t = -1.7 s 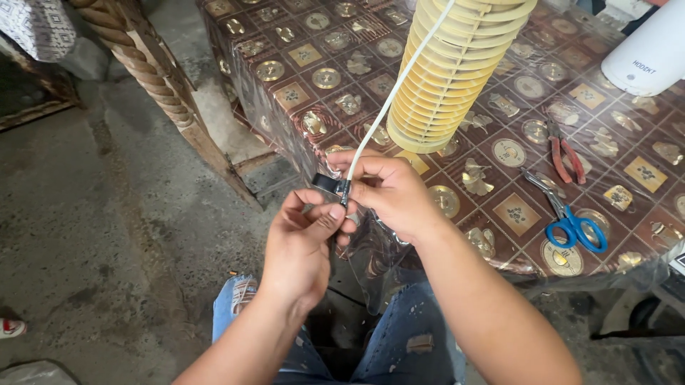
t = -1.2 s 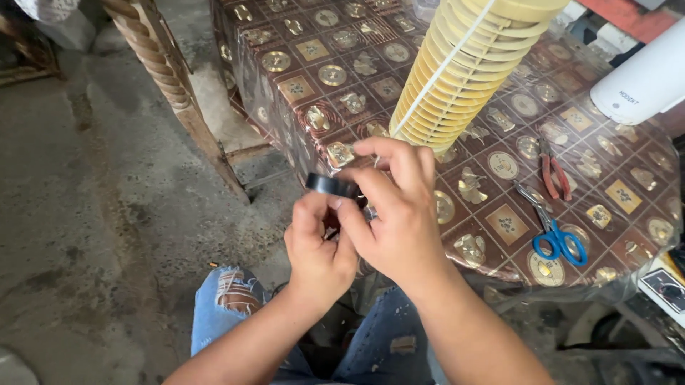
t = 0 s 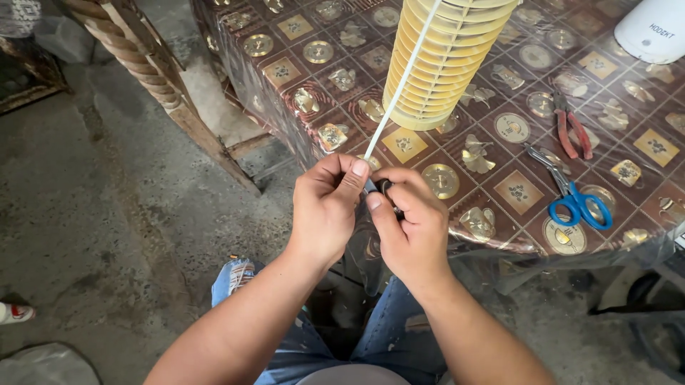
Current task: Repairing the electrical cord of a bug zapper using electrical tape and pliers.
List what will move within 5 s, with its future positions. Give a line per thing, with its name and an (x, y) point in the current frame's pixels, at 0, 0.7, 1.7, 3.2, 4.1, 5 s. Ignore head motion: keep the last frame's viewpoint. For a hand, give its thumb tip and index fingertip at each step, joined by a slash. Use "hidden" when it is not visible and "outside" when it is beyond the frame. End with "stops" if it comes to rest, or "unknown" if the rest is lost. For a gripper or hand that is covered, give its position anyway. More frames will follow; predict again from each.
black electrical tape roll: (390, 198) (331, 184) (308, 188) (354, 182) (325, 191) (378, 196)
white and black power cord: (363, 169) (332, 185) (335, 160) (362, 184) (357, 174) (354, 172)
left hand: (362, 163)/(368, 175) (325, 201)/(319, 192) (318, 197)/(288, 173) (348, 197)/(352, 177) (337, 201)/(309, 195) (350, 165)/(359, 179)
right hand: (372, 195)/(380, 199) (341, 179)/(329, 181) (323, 197)/(329, 174) (366, 184)/(351, 184) (329, 210)/(340, 194) (364, 201)/(373, 204)

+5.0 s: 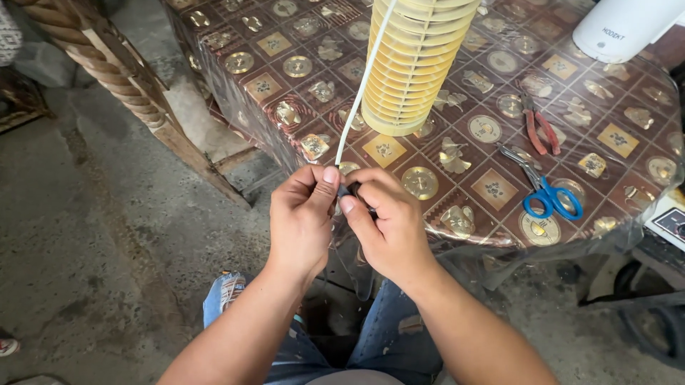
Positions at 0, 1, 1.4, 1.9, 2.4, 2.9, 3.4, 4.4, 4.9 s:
black electrical tape roll: (360, 197) (291, 175) (333, 214) (362, 190) (346, 187) (332, 185) (318, 182) (365, 220) (361, 200)
white and black power cord: (336, 176) (334, 183) (325, 180) (354, 185) (341, 174) (341, 192) (334, 184) (340, 190) (349, 190)
left hand: (332, 170)/(341, 183) (325, 203)/(296, 174) (315, 202)/(287, 181) (341, 198)/(349, 189) (337, 176)/(336, 184) (328, 206)/(330, 191) (327, 203)/(325, 202) (328, 202)/(336, 189) (347, 199)/(349, 202)
right hand: (346, 202)/(356, 205) (330, 175)/(333, 155) (333, 225)/(349, 211) (351, 193)/(352, 178) (352, 204)/(357, 202) (347, 195)/(331, 183) (328, 183)/(326, 153) (361, 235)/(376, 222) (352, 210)/(362, 210)

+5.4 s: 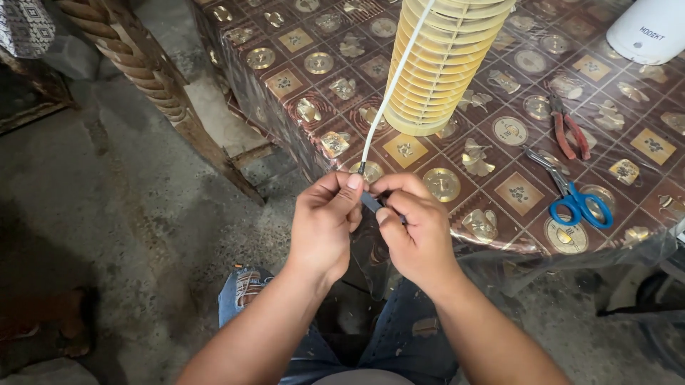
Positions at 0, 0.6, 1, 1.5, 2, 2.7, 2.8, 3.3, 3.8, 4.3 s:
black electrical tape roll: (390, 209) (332, 193) (319, 185) (323, 188) (388, 224) (396, 211) (396, 210) (361, 193) (369, 211) (320, 189)
white and black power cord: (360, 175) (350, 189) (359, 187) (361, 188) (375, 197) (373, 176) (373, 176) (356, 203) (350, 192) (352, 194)
left hand: (355, 178)/(362, 190) (338, 211)/(326, 202) (346, 213)/(318, 182) (344, 211)/(324, 187) (361, 211)/(370, 197) (366, 180)/(376, 192) (365, 181)/(375, 192) (347, 226)/(351, 205) (323, 205)/(315, 202) (336, 224)/(326, 191)
right hand: (382, 212)/(388, 215) (347, 194)/(334, 186) (359, 196)/(361, 189) (337, 199)/(342, 174) (374, 241)/(387, 219) (384, 218)/(389, 221) (386, 216)/(390, 219) (358, 209)/(345, 205) (362, 223)/(365, 232) (344, 200)/(346, 188)

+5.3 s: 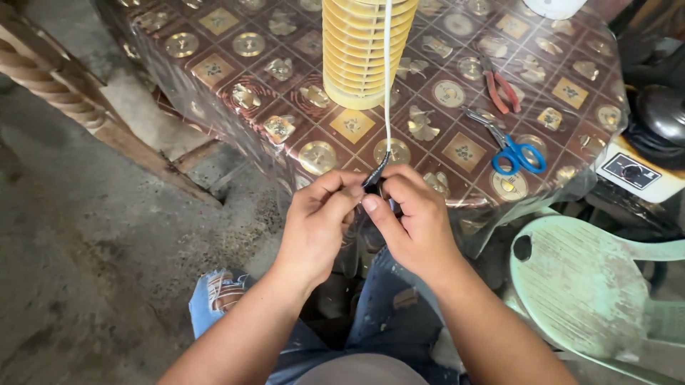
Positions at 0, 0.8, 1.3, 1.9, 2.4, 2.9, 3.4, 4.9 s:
black electrical tape roll: (385, 195) (373, 189) (297, 181) (290, 182) (339, 208) (360, 196) hidden (354, 114)
white and black power cord: (375, 175) (354, 166) (323, 176) (333, 173) (331, 165) (347, 169) (350, 166) (322, 111)
left hand: (357, 193)/(367, 187) (345, 179)/(349, 183) (317, 201)/(308, 196) (314, 198)/(282, 198) (317, 184)/(315, 171) (332, 187)/(335, 178) (344, 177)/(350, 186) (294, 143)/(290, 116)
right hand: (367, 199)/(381, 198) (361, 188)/(360, 190) (318, 185)/(306, 170) (307, 203)/(304, 172) (358, 239)/(358, 222) (354, 203)/(355, 202) (352, 191)/(354, 183) (317, 105)/(347, 94)

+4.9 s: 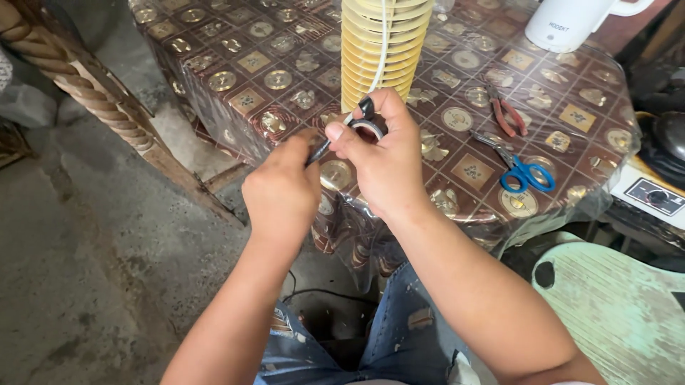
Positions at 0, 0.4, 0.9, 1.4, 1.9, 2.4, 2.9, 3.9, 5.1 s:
black electrical tape roll: (365, 134) (432, 106) (341, 302) (445, 242) (462, 269) (444, 248) (614, 140) (563, 131) (563, 131)
white and black power cord: (337, 130) (352, 144) (233, 282) (376, 247) (317, 226) (397, 260) (463, 155) (678, 115) outside
left hand: (312, 159)/(310, 135) (306, 258)/(306, 262) (166, 218)/(176, 233) (155, 196)/(156, 187) (205, 227)/(211, 226) (377, 271)/(391, 238) (440, 160)/(448, 176) outside/(681, 139) outside
right hand: (332, 126)/(358, 116) (392, 115)/(416, 95) (328, 315)/(332, 293) (429, 251)/(436, 232) (463, 287)/(467, 258) (442, 268)/(441, 250) (615, 149)/(611, 123) (648, 87)/(640, 101) outside

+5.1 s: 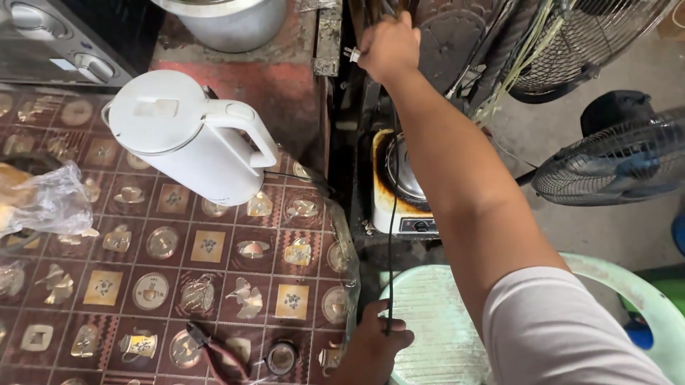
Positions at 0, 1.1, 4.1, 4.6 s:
white and black power cord: (393, 219) hidden outside outside
left hand: (410, 335)/(387, 306) (398, 328)/(355, 289) outside outside
right hand: (366, 59)/(366, 50) (321, 68)/(317, 45) unknown

